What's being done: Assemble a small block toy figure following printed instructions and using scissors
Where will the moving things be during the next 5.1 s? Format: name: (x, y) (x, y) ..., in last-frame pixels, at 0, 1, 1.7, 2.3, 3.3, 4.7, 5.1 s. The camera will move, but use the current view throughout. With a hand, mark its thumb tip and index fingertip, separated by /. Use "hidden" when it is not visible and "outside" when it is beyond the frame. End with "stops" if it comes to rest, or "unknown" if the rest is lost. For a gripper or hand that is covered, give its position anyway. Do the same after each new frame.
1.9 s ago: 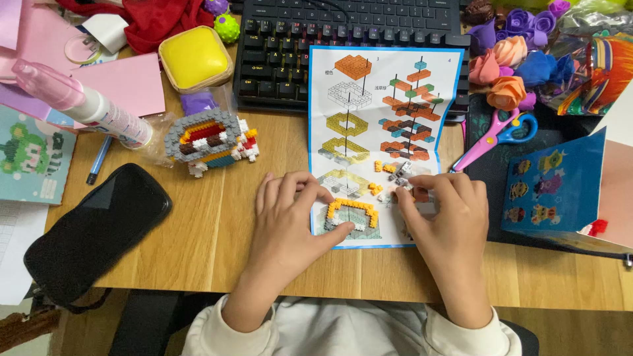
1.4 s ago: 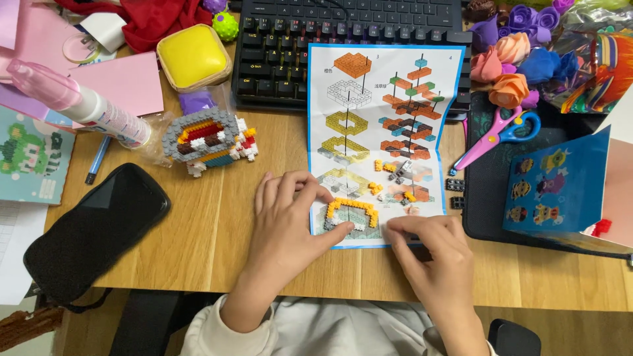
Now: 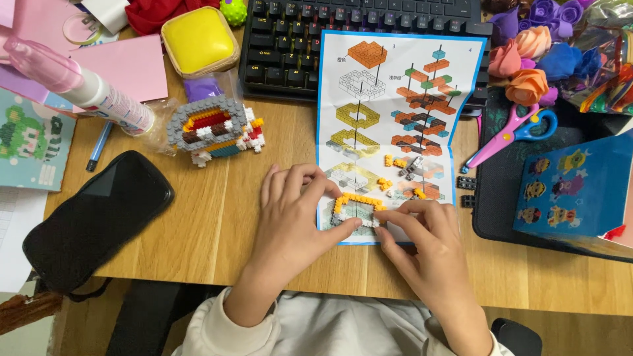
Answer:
left hand: (357, 222)/(333, 199) (356, 221)/(332, 200) (357, 222)/(333, 199) (357, 221)/(333, 199) (366, 226)/(361, 202) (372, 228)/(378, 217) (377, 226)/(374, 224)
right hand: (380, 230)/(380, 215) (377, 232)/(380, 215) (379, 229)/(380, 216) (379, 223)/(381, 218) (398, 238)/(400, 219) (388, 227)/(389, 209) (387, 227)/(389, 209)

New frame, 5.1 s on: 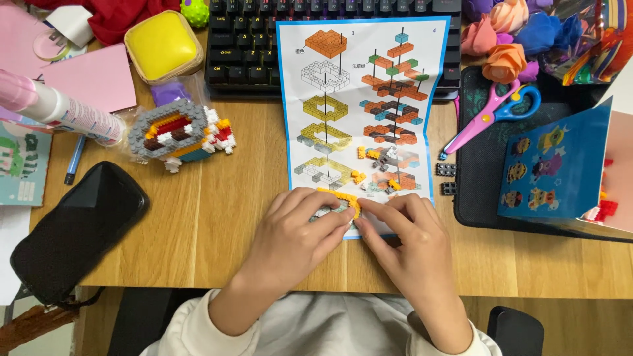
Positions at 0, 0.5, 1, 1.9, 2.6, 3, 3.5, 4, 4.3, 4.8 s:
yellow, white and gray block ring: (336, 207) (336, 209) (336, 208) (325, 216) (312, 224) (312, 223) (317, 229) stops
tiny gray brick: hidden hidden hidden hidden hidden (379, 166) (342, 208) stops
left hand: (349, 219)/(347, 218) (344, 230)/(350, 215) (351, 251)/(351, 213) (316, 235)/(316, 196) (335, 259)/(318, 203) (314, 256)/(324, 198) (333, 258)/(325, 203) stops
right hand: (362, 220)/(362, 201) (362, 222)/(362, 203) (363, 223)/(362, 202) (370, 222)/(365, 205) (393, 196)/(394, 183) (383, 172)/(388, 163) (349, 216)/(350, 206) (346, 214)/(343, 203) stops

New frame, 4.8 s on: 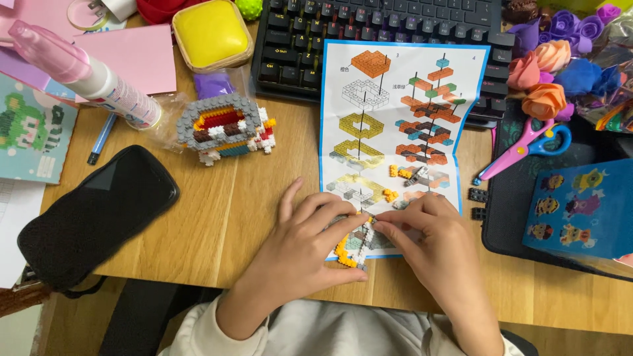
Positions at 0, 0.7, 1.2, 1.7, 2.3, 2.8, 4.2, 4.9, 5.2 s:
tiny gray brick: hidden hidden hidden (431, 184) (390, 222) (382, 222) stops
right hand: (381, 227)/(380, 217) (379, 224)/(381, 231) (375, 230)/(390, 225) (439, 190)/(437, 187) (400, 229)/(399, 225) (392, 232)/(388, 221) (388, 232)/(385, 218) stops

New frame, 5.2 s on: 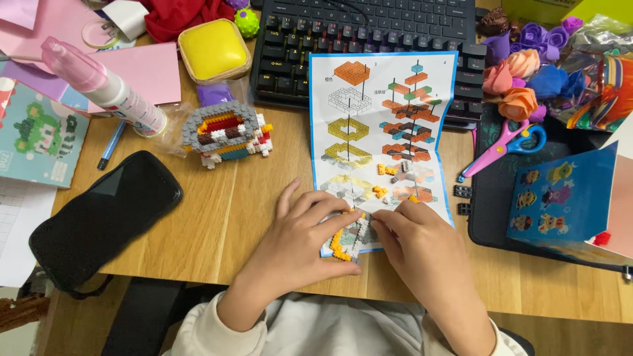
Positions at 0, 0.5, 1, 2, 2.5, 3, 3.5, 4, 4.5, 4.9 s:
block toy figure with gray goggles: (226, 133) (226, 133) (226, 133) (226, 133) (226, 133) (226, 133) (226, 133) (227, 133) (234, 131) (273, 165)
yellow, white and gray block ring: (348, 237) (348, 236) (344, 229) (352, 231) (348, 233) (352, 238) (352, 244) (364, 233) (367, 222) (392, 220)
left hand: (359, 270)/(360, 218) (356, 271)/(360, 217) (331, 256)/(357, 202) (335, 253)/(338, 196) (335, 256)/(329, 213) (334, 253)/(332, 224) (337, 258)/(336, 229) (240, 161)/(174, 91) (239, 153)/(200, 97) (289, 197)/(252, 131)
right hand: (378, 223)/(377, 217) (389, 230)/(381, 237) (377, 235)/(375, 218) (382, 238)/(384, 230) (393, 238)/(385, 221) (376, 249)/(377, 224) (360, 257)/(369, 226) (370, 251)/(381, 219) (375, 241)/(386, 210) (396, 243)/(415, 209)

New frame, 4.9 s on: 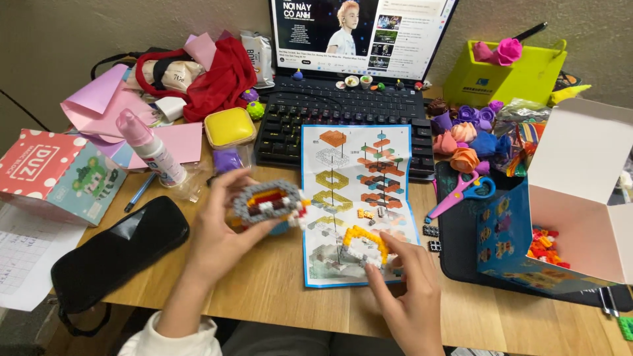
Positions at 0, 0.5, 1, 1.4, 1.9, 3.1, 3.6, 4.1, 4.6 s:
block toy figure with gray goggles: (267, 208) (330, 249) (334, 254) (337, 254) (337, 256) (334, 254) (334, 257) (332, 255) (331, 247)
yellow, white and gray block ring: (364, 246) (352, 244) (335, 241) (337, 242) (339, 245) (335, 242) (334, 243) (333, 244) (328, 232)
left hand: (277, 225)/(250, 172) (336, 272)/(319, 214) (321, 271)/(318, 218) (312, 260)/(320, 220) (317, 264)/(322, 223) (307, 263)/(315, 222) (301, 281)/(316, 223) (327, 275)/(311, 206) (323, 263)/(306, 210)
right hand: (370, 268)/(382, 235) (362, 259)/(368, 227) (344, 253)/(346, 221) (356, 257)/(355, 222) (354, 256)/(354, 226) (358, 259)/(355, 224) (397, 254)/(381, 219) (335, 284)/(333, 249) (327, 271)/(326, 232)

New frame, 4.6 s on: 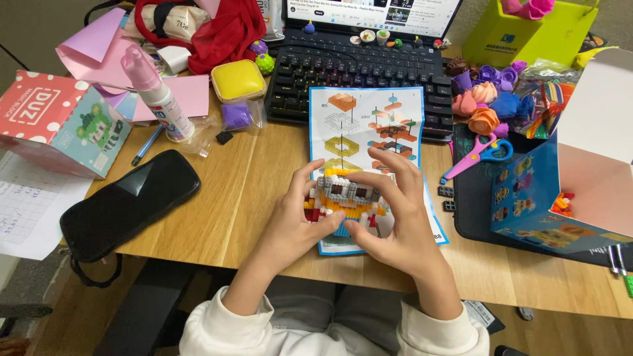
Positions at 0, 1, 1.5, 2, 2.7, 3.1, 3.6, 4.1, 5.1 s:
block toy figure with gray goggles: (346, 203) (345, 207) (345, 206) (345, 208) (348, 206) (345, 205) (283, 187) stops
yellow, white and gray block ring: (348, 183) (349, 186) (349, 186) (350, 194) (351, 195) (347, 194) (278, 176) stops
left hand: (342, 215)/(324, 162) (339, 217)/(330, 179) (341, 220)/(331, 177) (337, 224)/(333, 179) (343, 216)/(342, 176) (339, 222)/(339, 175) (283, 204)/(264, 165) (281, 200)/(262, 163) (280, 198)/(262, 162)
right hand: (348, 220)/(348, 180) (351, 219)/(348, 179) (357, 220)/(349, 183) (366, 210)/(349, 199) (407, 188)/(382, 174) (416, 188)/(393, 176) (393, 194)/(380, 185) (377, 202)/(373, 186) (377, 203)/(373, 192)

